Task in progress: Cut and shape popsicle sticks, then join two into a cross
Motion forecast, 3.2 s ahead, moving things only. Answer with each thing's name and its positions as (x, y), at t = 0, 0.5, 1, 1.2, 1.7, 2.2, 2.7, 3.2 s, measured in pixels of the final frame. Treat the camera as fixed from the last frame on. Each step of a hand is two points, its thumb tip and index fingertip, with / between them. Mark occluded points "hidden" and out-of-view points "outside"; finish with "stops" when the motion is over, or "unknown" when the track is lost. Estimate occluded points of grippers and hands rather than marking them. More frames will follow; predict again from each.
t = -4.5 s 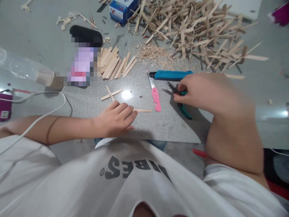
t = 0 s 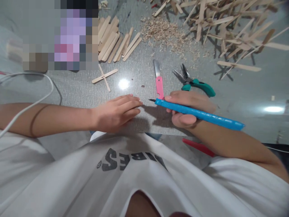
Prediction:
blue utility knife: hidden hidden hidden (184, 117) (179, 119) (171, 116) (170, 115) (169, 115)
left hand: (131, 118)/(140, 115) (129, 116)/(142, 103) (130, 117)/(144, 101) (130, 121)/(144, 100) (132, 118)/(142, 96) (132, 118)/(143, 98) (130, 118)/(144, 99) (131, 119)/(145, 99)

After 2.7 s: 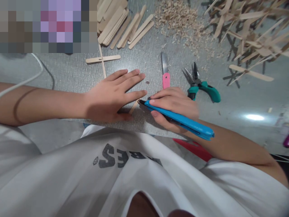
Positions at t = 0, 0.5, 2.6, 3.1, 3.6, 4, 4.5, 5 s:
blue utility knife: (175, 118) (174, 118) (172, 119) (173, 119) (168, 126) (174, 123) (173, 127) (168, 124)
wooden popsicle stick: (135, 105) (134, 106) (135, 105) (135, 105) (134, 105) (139, 100) stops
left hand: (128, 115)/(147, 97) (130, 116)/(147, 97) (130, 114)/(146, 95) (130, 115)/(145, 95) (129, 118)/(144, 93) (131, 120)/(138, 99) (120, 134)/(145, 111) (122, 133)/(143, 108)
right hand: (149, 113)/(143, 107) (149, 113)/(143, 107) (150, 114)/(141, 111) (147, 111)/(143, 109) (144, 116)/(139, 111) (152, 111)/(145, 109) (146, 112)/(149, 112) (146, 107)/(149, 109)

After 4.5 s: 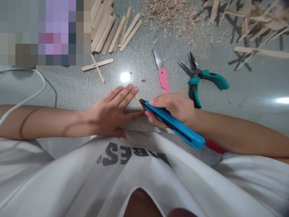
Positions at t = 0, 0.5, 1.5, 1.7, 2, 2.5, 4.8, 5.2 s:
blue utility knife: (172, 124) (167, 120) (155, 128) (157, 129) (157, 129) (159, 130) (169, 124) (168, 125)
left hand: (124, 135)/(145, 109) (127, 133)/(144, 107) (127, 133)/(142, 106) (129, 131)/(143, 105) (128, 131)/(143, 106) (129, 131)/(144, 105) (131, 112)/(146, 92) (130, 110)/(148, 94)

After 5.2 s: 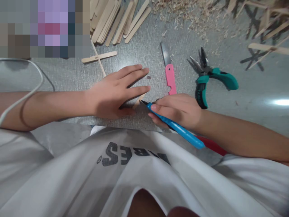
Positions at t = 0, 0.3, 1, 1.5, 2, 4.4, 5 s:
left hand: (133, 108)/(152, 91) (133, 108)/(152, 91) (133, 108)/(151, 91) (134, 111)/(149, 91) (132, 109)/(150, 91) (133, 115)/(159, 105) (132, 114)/(156, 103)
right hand: (147, 111)/(146, 111) (146, 110)/(157, 118) (147, 111)/(151, 115) (147, 109)/(153, 118) (146, 109)/(159, 119) (150, 108)/(146, 111) (152, 109)/(147, 112)

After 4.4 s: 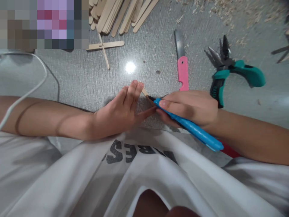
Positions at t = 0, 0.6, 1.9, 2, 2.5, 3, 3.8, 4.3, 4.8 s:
blue utility knife: (184, 123) (183, 122) (186, 125) (186, 127) (181, 132) (184, 130) (189, 120) (192, 114) (230, 69)
wooden popsicle stick: (148, 96) (148, 96) (148, 94) (146, 97) (145, 101) (144, 104) (144, 99) (140, 99) (136, 92)
left hand: (138, 112)/(169, 103) (137, 111)/(164, 100) (133, 111)/(159, 100) (133, 114)/(147, 104) (142, 115)/(135, 105) (147, 118)/(151, 91) (141, 113)/(147, 86) (141, 120)/(146, 88) (143, 109)/(147, 93)
right hand: (157, 105)/(153, 109) (159, 107)/(153, 109) (160, 109)/(157, 112) (160, 111)/(157, 114) (152, 111)/(161, 118) (153, 113)/(168, 117) unknown

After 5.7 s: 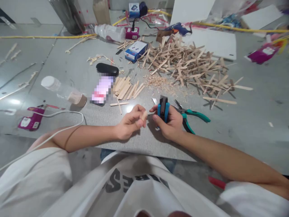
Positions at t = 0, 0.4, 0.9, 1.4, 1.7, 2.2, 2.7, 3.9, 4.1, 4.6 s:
blue utility knife: (163, 110) (155, 123) (171, 101) (175, 101) (175, 109) (167, 118) (157, 118) (156, 117) (156, 117) (156, 120)
wooden popsicle stick: (143, 118) (148, 132) (139, 107) (140, 104) (139, 119) (148, 126) (143, 107) (143, 106) (144, 106) (144, 110)
left hand: (147, 125)/(141, 128) (154, 134)/(146, 140) (140, 108)/(141, 116) (146, 106)/(141, 112) (148, 121)/(145, 124) (152, 132)/(146, 130) (146, 106)/(142, 115) (147, 106)/(140, 116) (146, 106)/(140, 118) (146, 112)/(139, 126)
right hand: (152, 115)/(152, 110) (156, 132)/(144, 131) (157, 104)/(157, 105) (154, 105)/(158, 108) (157, 113)/(157, 115) (155, 125)/(153, 124) (150, 124)/(150, 116) (147, 122)/(149, 114) (148, 122)/(149, 115) (151, 124)/(154, 121)

